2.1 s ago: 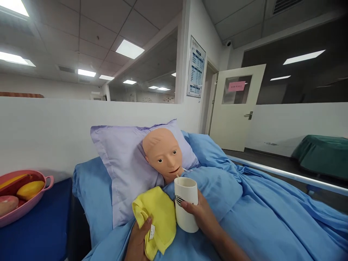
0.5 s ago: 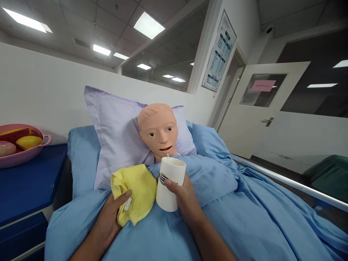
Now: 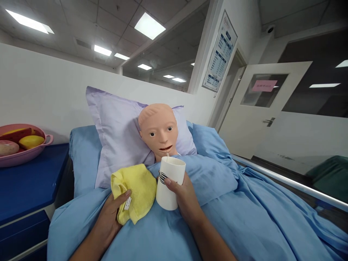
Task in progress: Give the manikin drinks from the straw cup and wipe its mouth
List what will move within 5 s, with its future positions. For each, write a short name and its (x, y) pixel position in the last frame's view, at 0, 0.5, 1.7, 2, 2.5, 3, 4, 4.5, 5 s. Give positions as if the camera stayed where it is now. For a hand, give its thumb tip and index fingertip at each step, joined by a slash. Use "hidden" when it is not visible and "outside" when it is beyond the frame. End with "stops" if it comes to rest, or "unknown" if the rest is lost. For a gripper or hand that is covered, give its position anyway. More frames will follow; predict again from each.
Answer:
white cup with straw: (170, 183) (170, 183) (170, 183) (179, 182) (187, 178) stops
yellow cloth: (135, 191) (135, 191) (133, 189) (133, 158) (166, 155) (172, 150) (169, 158) (163, 159) (159, 157)
left hand: (133, 190)/(132, 181) (134, 190)/(133, 181) (136, 185)/(132, 180) (143, 166)/(139, 159) (164, 166)/(175, 158) (172, 162)/(185, 154) (164, 165)/(178, 158) (161, 172)/(173, 166) (155, 168)/(166, 163)
right hand: (163, 178)/(165, 170) (164, 178)/(165, 169) (165, 182)/(168, 167) (176, 178)/(178, 165) (189, 170)/(190, 160) (189, 170)/(189, 161) (187, 172)/(188, 160) (186, 173)/(187, 161) (184, 172)/(187, 159)

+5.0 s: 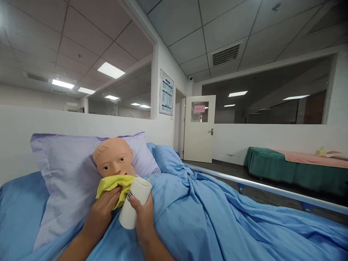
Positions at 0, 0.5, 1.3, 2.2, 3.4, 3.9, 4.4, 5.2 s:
white cup with straw: (135, 202) (119, 221) (117, 219) (122, 215) (115, 223) (114, 224) (118, 220) (119, 217)
yellow cloth: (116, 188) (93, 213) (91, 224) (94, 225) (90, 229) stops
left hand: (112, 201)/(123, 192) (92, 212)/(97, 205) (92, 220)/(98, 211) stops
right hand: (131, 196)/(140, 182) (107, 225)/(119, 207) (108, 217)/(117, 201) (120, 202)/(119, 200) (107, 220)/(113, 205) (104, 224)/(111, 206) (111, 216)/(118, 200) (113, 211)/(121, 198)

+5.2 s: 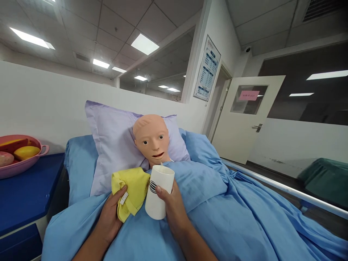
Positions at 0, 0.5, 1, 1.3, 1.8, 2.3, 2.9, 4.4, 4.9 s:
white cup with straw: (159, 191) (172, 187) (172, 187) (171, 188) (172, 188) (170, 188) stops
yellow cloth: (131, 191) (134, 172) (158, 159) (155, 167) (164, 166) (166, 164) (163, 162) (158, 166) (154, 170)
left hand: (131, 186)/(134, 178) (134, 168)/(133, 165) (160, 171)/(168, 161) (152, 174)/(163, 163) (155, 170)/(166, 159) (160, 169)/(170, 159) (159, 172)/(170, 164) (146, 173)/(158, 164) (144, 177)/(154, 167)
right hand: (156, 185)/(159, 174) (171, 177)/(174, 171) (176, 175)/(177, 168) (174, 175)/(175, 169) (173, 175)/(174, 169) (173, 175)/(174, 168) (172, 176)/(171, 169) (168, 177)/(170, 171) (168, 178)/(169, 170)

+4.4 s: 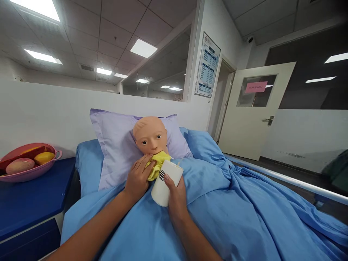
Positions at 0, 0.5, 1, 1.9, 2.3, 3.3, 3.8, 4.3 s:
white cup with straw: (166, 183) (164, 182) (164, 182) (150, 186) (94, 187) outside outside outside
yellow cloth: (157, 164) (153, 168) (155, 164) (62, 177) outside outside outside outside
blue cabinet drawer: (29, 240) (29, 240) (29, 240) (29, 240) (29, 240) (29, 240) (29, 240) outside
left hand: (146, 171)/(156, 162) (144, 174)/(153, 165) (149, 172)/(156, 166) (53, 180)/(67, 174) outside outside outside outside
right hand: (165, 173)/(169, 168) (164, 174)/(168, 168) (164, 174)/(167, 167) (161, 182)/(169, 173) unknown

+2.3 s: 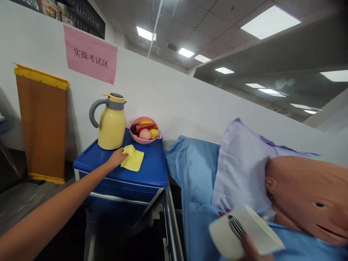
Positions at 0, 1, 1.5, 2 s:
white cup with straw: (270, 233) (147, 149) stops
yellow cloth: (132, 158) (126, 152) stops
blue cabinet drawer: (119, 188) (119, 188) (119, 188) (112, 208)
left hand: (130, 154)/(129, 153) (127, 159)/(132, 156) (108, 197)/(110, 194) (105, 223)/(101, 218)

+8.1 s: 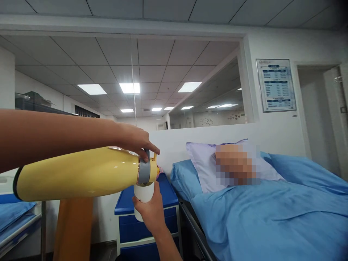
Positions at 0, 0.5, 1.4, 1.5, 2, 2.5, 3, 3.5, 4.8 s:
white cup with straw: (144, 199) (142, 205) (142, 212) (143, 212) (142, 214) (142, 214) (139, 218) (141, 218) (155, 220)
yellow thermos jug with grey handle: (88, 173) (94, 176) (97, 184) (98, 186) (98, 186) (97, 186) (95, 190) (98, 190) (127, 185)
left hand: (152, 161)/(154, 151) (149, 167)/(159, 160) (147, 174)/(159, 170) (147, 175)/(159, 171) (146, 176)/(159, 172) (148, 177)/(160, 172) (146, 181)/(157, 176) (147, 181)/(157, 178) (134, 159)/(133, 151)
right hand: (136, 197)/(144, 182) (134, 201)/(144, 189) (134, 207)/(144, 194) (134, 207)/(144, 194) (134, 208)/(144, 194) (134, 207)/(144, 193) (131, 210)/(142, 194) (132, 209)/(143, 195) (149, 215)/(157, 205)

